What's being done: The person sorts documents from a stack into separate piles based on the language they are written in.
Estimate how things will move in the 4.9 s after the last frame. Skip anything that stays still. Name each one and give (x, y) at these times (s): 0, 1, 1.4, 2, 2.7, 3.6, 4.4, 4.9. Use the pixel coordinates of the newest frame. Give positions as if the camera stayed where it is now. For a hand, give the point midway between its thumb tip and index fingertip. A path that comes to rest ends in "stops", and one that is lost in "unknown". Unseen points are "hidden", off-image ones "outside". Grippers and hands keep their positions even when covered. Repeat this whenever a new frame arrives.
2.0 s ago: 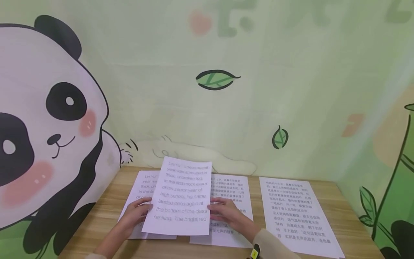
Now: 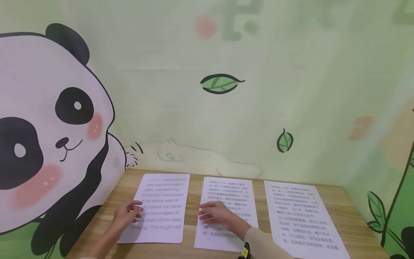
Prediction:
white sheet with Chinese text: (228, 212) (228, 212) (228, 212) (229, 213) (229, 216) (230, 213) (244, 206) (253, 202)
left hand: (144, 200) (191, 208) (198, 210) (201, 209) (202, 209) (203, 205) (216, 196) (223, 195)
right hand: (199, 203) (248, 200) (255, 204) (251, 204) (248, 203) (251, 199) (265, 197) (274, 199)

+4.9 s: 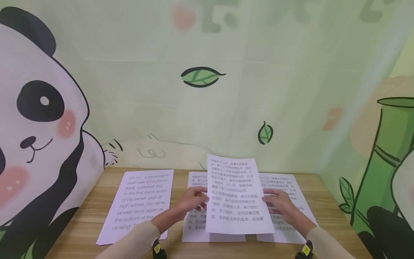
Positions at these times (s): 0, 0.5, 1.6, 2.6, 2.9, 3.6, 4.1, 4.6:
white sheet with Chinese text: (237, 194) (250, 196) (276, 202) (283, 206) stops
left hand: (207, 190) (218, 192) (243, 198) (253, 200) (252, 200) (247, 203) (222, 195) (187, 200)
right hand: (257, 190) (269, 192) (294, 198) (299, 197) (299, 200) (302, 199) (292, 196) (264, 198)

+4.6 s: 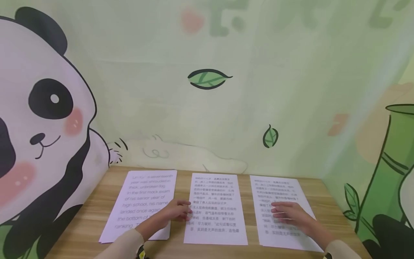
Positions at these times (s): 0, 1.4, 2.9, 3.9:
white sheet with Chinese text: (215, 207) (216, 207) (217, 205) (232, 204)
left hand: (190, 201) (189, 201) (189, 204) (202, 204)
right hand: (267, 201) (238, 201) (238, 204) (253, 203)

